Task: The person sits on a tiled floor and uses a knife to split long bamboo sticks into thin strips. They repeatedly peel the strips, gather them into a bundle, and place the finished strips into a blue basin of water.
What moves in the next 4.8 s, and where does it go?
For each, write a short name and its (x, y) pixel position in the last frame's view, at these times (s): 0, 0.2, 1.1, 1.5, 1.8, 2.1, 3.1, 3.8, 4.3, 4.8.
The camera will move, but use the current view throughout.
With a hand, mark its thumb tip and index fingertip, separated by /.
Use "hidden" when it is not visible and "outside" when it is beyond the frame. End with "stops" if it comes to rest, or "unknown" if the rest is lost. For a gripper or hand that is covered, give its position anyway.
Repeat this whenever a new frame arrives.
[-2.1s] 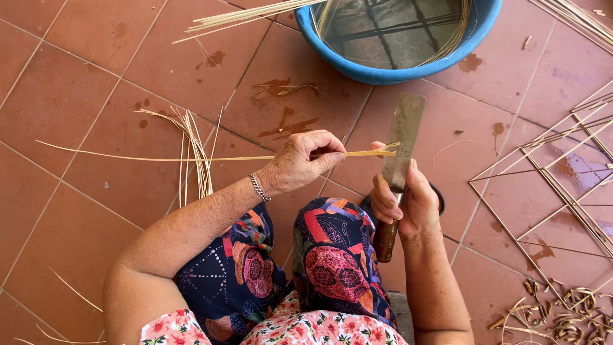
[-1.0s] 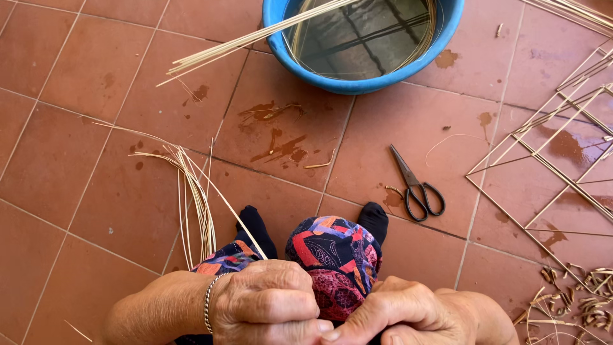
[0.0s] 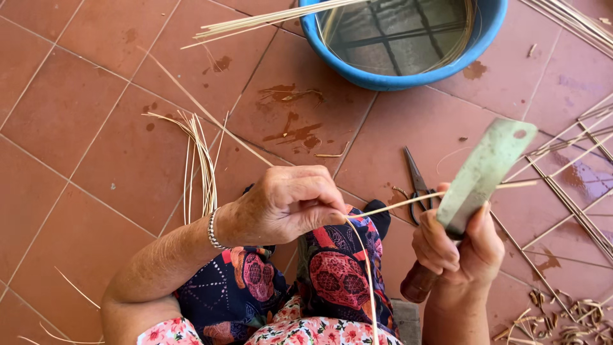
wooden-handled knife: (462, 206) (457, 196) (384, 223) (385, 221) (383, 220) (390, 214) (395, 180) (393, 162) (400, 160) (402, 159)
long thin bamboo strip: (335, 213) (333, 202) (356, 203) (360, 207) (360, 209) (349, 202) (332, 176) (316, 155) (302, 149) (284, 143)
left hand: (341, 224)/(338, 212) (339, 212)/(332, 200) (353, 201)/(345, 194) (360, 213)/(351, 209) (359, 213)/(350, 209) (347, 206)/(336, 201) (332, 182)/(297, 182) (315, 160)/(288, 156) (302, 153)/(275, 150) (281, 146)/(263, 142)
right hand: (488, 211)/(440, 190) (486, 192)/(445, 172) (406, 218)/(360, 193) (410, 220)/(362, 202) (406, 215)/(360, 208) (413, 215)/(371, 201) (414, 171)/(383, 160) (410, 143)/(388, 141) (415, 139)/(397, 140) (417, 141)/(401, 142)

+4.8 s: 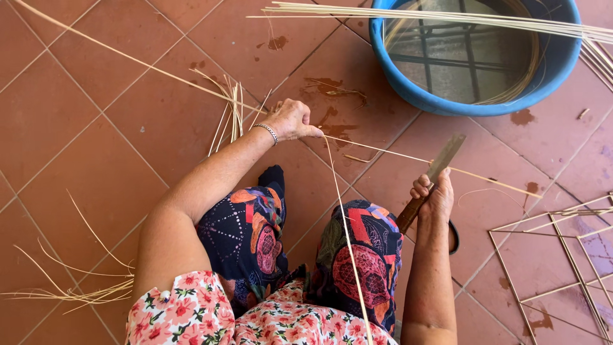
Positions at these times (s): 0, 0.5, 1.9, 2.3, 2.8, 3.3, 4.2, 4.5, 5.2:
wooden-handled knife: (431, 180) (410, 175) (408, 184) (409, 210) (434, 237) (463, 269) (497, 199) (479, 185) (465, 175)
long thin bamboo strip: (321, 135) (374, 135) (395, 163) (394, 198) (319, 156) (386, 223) (356, 158) (356, 147) (343, 133)
left hand: (319, 137)/(302, 130) (358, 134)/(353, 137) (391, 163)/(381, 163) (382, 191)/(376, 186) (333, 265)/(356, 243) (386, 221)/(364, 194) (361, 154)/(335, 147) (359, 145)/(331, 140) (343, 133)/(310, 122)
right hand: (451, 167)/(434, 164) (432, 158)/(401, 147) (430, 172)/(398, 164) (428, 214)/(391, 199) (411, 318)/(363, 285) (486, 286)/(427, 261) (526, 198)/(487, 175) (509, 177)/(475, 161) (491, 163)/(467, 155)

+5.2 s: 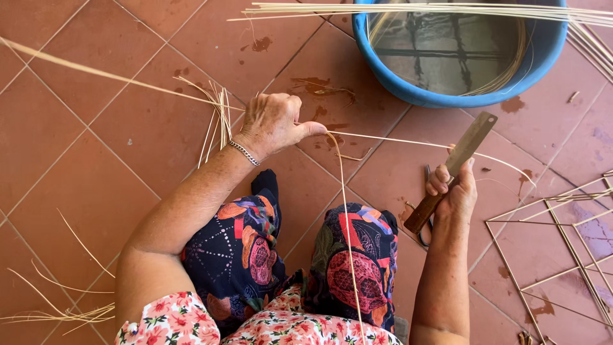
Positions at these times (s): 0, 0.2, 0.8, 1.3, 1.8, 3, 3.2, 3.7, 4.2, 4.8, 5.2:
wooden-handled knife: (451, 171) (464, 177) (376, 151) (373, 151) (370, 155) (361, 152) (356, 150) (362, 154) (358, 153) (362, 171) (372, 185)
long thin bamboo strip: (326, 132) (326, 120) (362, 134) (355, 134) (337, 140) (353, 142) (354, 146) (360, 132) (347, 102) (339, 116) (221, 111)
left hand: (324, 134)/(289, 124) (327, 123)/(295, 120) (362, 133)/(333, 134) (340, 135)/(322, 138) (330, 139)/(313, 135) (339, 145)/(337, 136) (341, 149)/(343, 143) (339, 130)/(331, 144) (306, 100)/(309, 110) (287, 114)/(287, 115) (154, 130)/(155, 130)
right hand: (476, 157)/(453, 149) (488, 164)/(458, 142) (388, 139)/(365, 133) (386, 139)/(362, 131) (381, 142)/(361, 137) (369, 143)/(354, 143) (364, 142)/(352, 147) (367, 147)/(358, 151) (364, 138)/(348, 137) (363, 161)/(352, 166) (375, 196)/(369, 192)

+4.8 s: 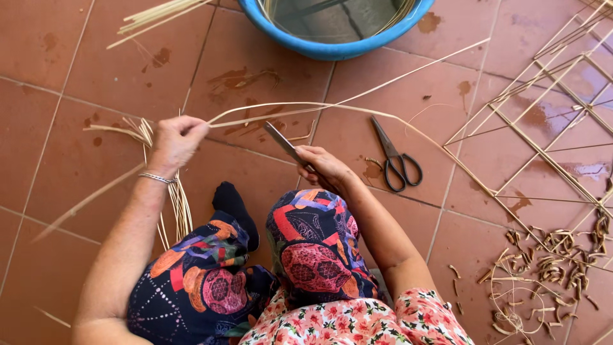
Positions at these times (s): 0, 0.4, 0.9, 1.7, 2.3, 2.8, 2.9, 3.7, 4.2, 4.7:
wooden-handled knife: (300, 158) (318, 166) (312, 166) (318, 189) (314, 189) (317, 194) stops
long thin bamboo strip: (259, 110) (132, 147) (98, 279) hidden hidden hidden hidden hidden hidden hidden
bundle of thin bamboo strips: (178, 201) (178, 201) (178, 201) (129, 274) (161, 247) (138, 236) (138, 233) (147, 255) (154, 260) (175, 240)
left hand: (203, 127)/(204, 128) (61, 194)/(63, 193) outside (189, 230)/(145, 214) (198, 208)/(191, 203) (196, 197)/(201, 191) (197, 193)/(208, 190) (207, 185)/(214, 179) (210, 192)/(219, 188) (214, 187)/(223, 190)
right hand: (298, 148)/(290, 156) (324, 176)/(318, 173) (313, 165)/(309, 166) (310, 199)/(316, 173) (307, 200)/(310, 171) (304, 185)/(303, 172) (288, 182)/(284, 164) (205, 160)/(206, 151) (259, 134)/(255, 122) (258, 138)/(262, 136)

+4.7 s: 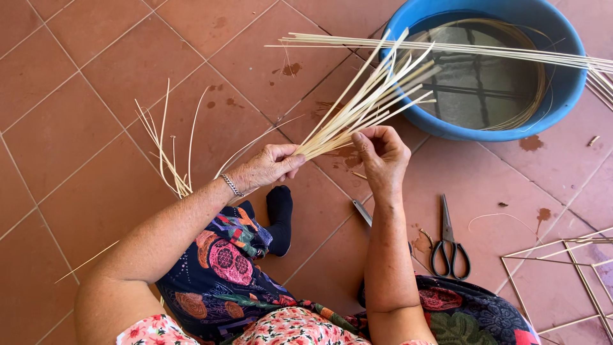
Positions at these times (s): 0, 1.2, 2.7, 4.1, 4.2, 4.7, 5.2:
bundle of thin bamboo strips: (289, 159) (288, 160) (288, 181) (275, 167) (273, 166) (275, 170) (279, 173)
left hand: (303, 159)/(305, 167) (299, 160)/(307, 164) (298, 184)/(302, 192) (299, 182)/(302, 172) (299, 173)/(302, 170) (303, 174)/(306, 169) (308, 178)/(311, 176)
right hand: (357, 134)/(361, 134) (397, 127)/(393, 126) (354, 147)/(355, 113) (420, 127)/(426, 121) (420, 127)/(434, 115) (421, 125)/(449, 106) (426, 125)/(435, 109)

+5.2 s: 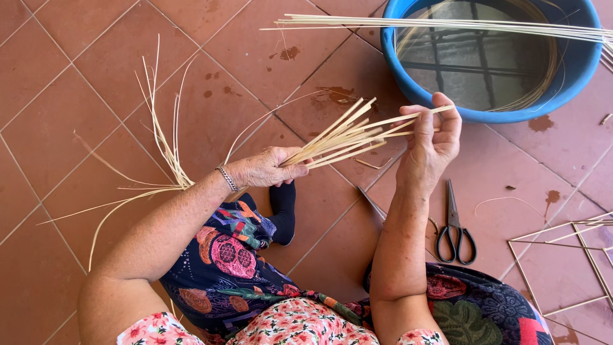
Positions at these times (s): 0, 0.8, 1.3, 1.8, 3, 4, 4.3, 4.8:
left hand: (307, 170)/(311, 167) (309, 172)/(313, 175) (310, 168)/(314, 174) (313, 168)/(318, 177) (316, 172)/(318, 180) (314, 157)/(315, 167) (314, 153)/(313, 159) (309, 146)/(306, 143)
right hand: (427, 111)/(437, 95) (402, 119)/(366, 94) (388, 124)/(371, 91) (373, 130)/(354, 97) (341, 144)/(342, 143) (378, 122)/(363, 103) (346, 142)/(345, 139) (380, 119)/(387, 109)

